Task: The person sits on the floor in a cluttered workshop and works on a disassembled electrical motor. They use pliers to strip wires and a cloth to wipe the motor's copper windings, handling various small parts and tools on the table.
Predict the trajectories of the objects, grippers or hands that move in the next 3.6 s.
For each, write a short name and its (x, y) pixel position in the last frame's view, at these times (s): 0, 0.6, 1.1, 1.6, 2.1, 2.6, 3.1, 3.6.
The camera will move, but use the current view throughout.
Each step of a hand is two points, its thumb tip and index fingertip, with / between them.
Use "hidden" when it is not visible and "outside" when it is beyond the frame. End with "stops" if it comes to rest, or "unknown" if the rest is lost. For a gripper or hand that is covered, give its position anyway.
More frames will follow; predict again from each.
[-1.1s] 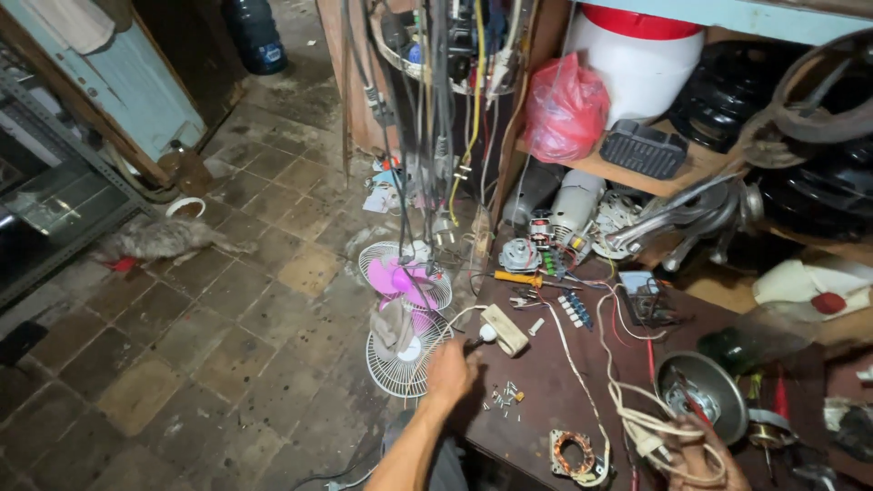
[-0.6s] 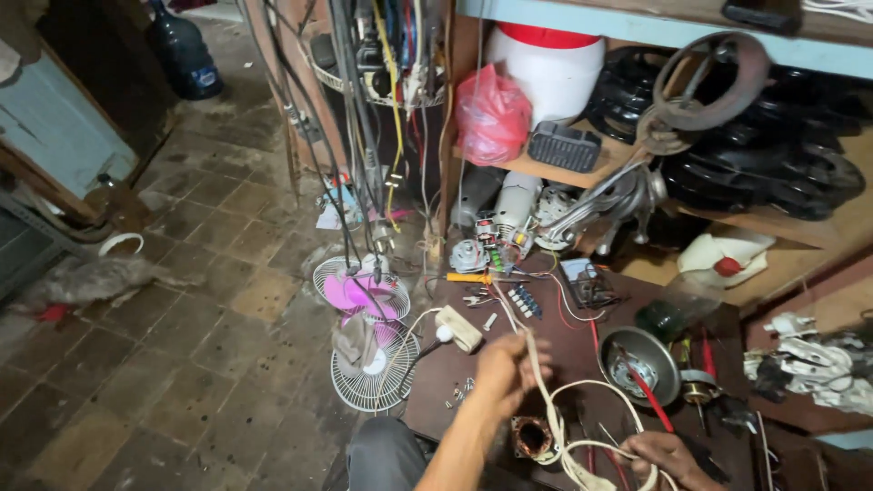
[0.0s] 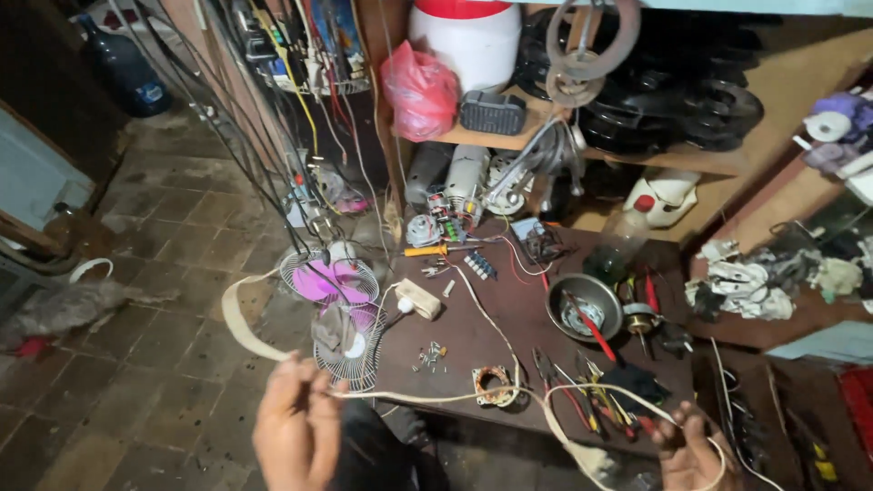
white power cord: (543, 400) outside (420, 448) (455, 461) (487, 485) outside (515, 490) outside
left hand: (309, 378)/(313, 367) outside (286, 420)/(298, 388) (431, 481)/(459, 454) outside/(484, 481) outside/(507, 457) (496, 458)/(491, 465) (476, 443)/(487, 454)
right hand: (696, 425)/(683, 411) (746, 449)/(754, 440) (540, 459)/(537, 452) (507, 480)/(501, 472) (522, 425)/(506, 405) (515, 452)/(511, 442) (564, 439)/(556, 436) (505, 475)/(508, 475)

